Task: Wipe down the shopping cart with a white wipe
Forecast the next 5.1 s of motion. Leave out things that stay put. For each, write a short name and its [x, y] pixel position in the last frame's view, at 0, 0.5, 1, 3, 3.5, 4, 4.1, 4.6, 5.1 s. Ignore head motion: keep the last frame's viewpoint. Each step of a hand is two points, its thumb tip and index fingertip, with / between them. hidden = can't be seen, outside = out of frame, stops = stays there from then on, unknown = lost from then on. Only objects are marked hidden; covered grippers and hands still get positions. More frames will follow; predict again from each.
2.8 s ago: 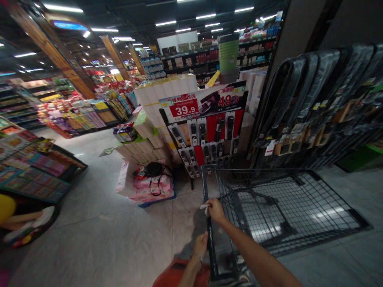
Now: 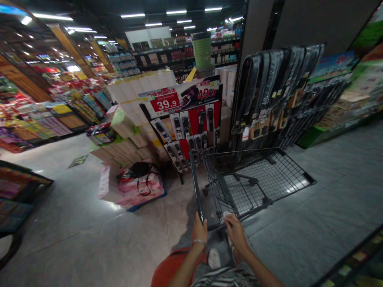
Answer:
white wipe: [226, 215] [217, 212] [223, 211] [212, 219] [217, 221] [228, 214] [232, 214] [236, 210] [231, 211]
left hand: [206, 216]/[202, 211] [203, 212]/[199, 209] [198, 214]/[194, 208] [198, 215]/[194, 209] [198, 213]/[195, 209] [196, 212]/[193, 207] [196, 212]/[191, 206] [224, 221]/[225, 214] [224, 220]/[222, 218]
right hand: [224, 219]/[221, 221] [214, 214]/[214, 219] [219, 209]/[222, 212] [216, 228]/[209, 230] [224, 219]/[217, 221] [233, 216]/[227, 217] [237, 214]/[231, 215] [234, 211]/[236, 211] [228, 216]/[229, 213]

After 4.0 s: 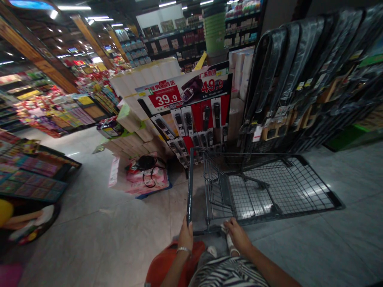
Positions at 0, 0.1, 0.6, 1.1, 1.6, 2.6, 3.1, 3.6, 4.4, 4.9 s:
white wipe: [224, 227] [228, 227] [234, 224] [228, 224] [245, 220] [213, 216] [216, 219] [213, 220] [209, 222] [210, 220]
left hand: [189, 222]/[187, 214] [188, 222]/[185, 213] [219, 235]/[220, 226] [220, 232]/[217, 229] [220, 233]/[217, 230] [206, 222]/[205, 214] [206, 228]/[205, 218] [207, 231]/[205, 221] [205, 228]/[207, 217] [204, 227]/[204, 217]
right hand: [229, 231]/[222, 229] [234, 229]/[227, 228] [232, 225]/[234, 224] [224, 229]/[226, 225] [241, 221]/[243, 218] [209, 218]/[211, 216] [214, 223]/[217, 220] [216, 217]/[218, 214] [207, 222]/[209, 224] [206, 219]/[208, 222]

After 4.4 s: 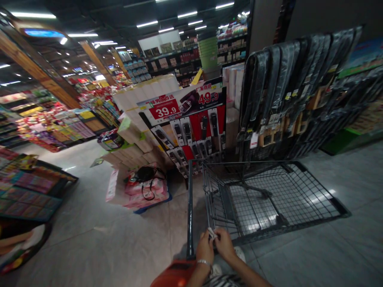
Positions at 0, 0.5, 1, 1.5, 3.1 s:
white wipe: [212, 234] [213, 231] [224, 226] [216, 217] [218, 225]
left hand: [208, 240]/[210, 228] [206, 240]/[206, 229] [205, 241]/[205, 229] [204, 243]/[205, 231] [204, 244]/[203, 233]
right hand: [210, 233]/[212, 236] [208, 231]/[211, 234] [220, 224]/[222, 223] [211, 216]/[214, 216] [213, 224]/[215, 224]

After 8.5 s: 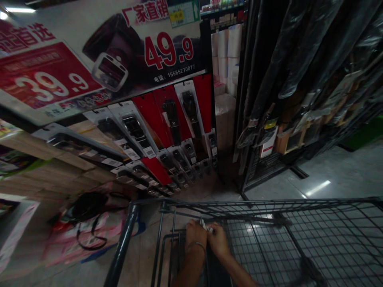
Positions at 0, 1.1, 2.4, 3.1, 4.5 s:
white wipe: [205, 226] [220, 219] [230, 213] [243, 217] [251, 201]
right hand: [205, 232]/[204, 232] [222, 210]/[220, 210] [234, 206]/[234, 210] [249, 209]/[247, 210] [258, 207]/[246, 196]

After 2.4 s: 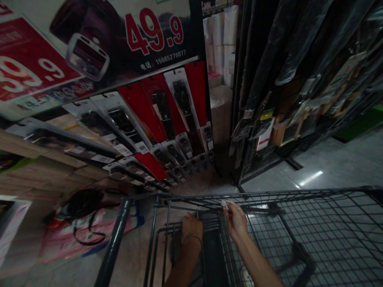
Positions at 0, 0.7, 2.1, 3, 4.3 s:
white wipe: [225, 206] [238, 209] [245, 194] [197, 201] [352, 190]
left hand: [201, 229]/[196, 224] [202, 226]/[198, 223] [218, 212]/[224, 192] [191, 208]/[188, 189] [194, 208]/[191, 189]
right hand: [229, 199]/[229, 203] [244, 202]/[242, 202] [252, 200]/[240, 189] [200, 202]/[194, 196] [359, 191]/[346, 186]

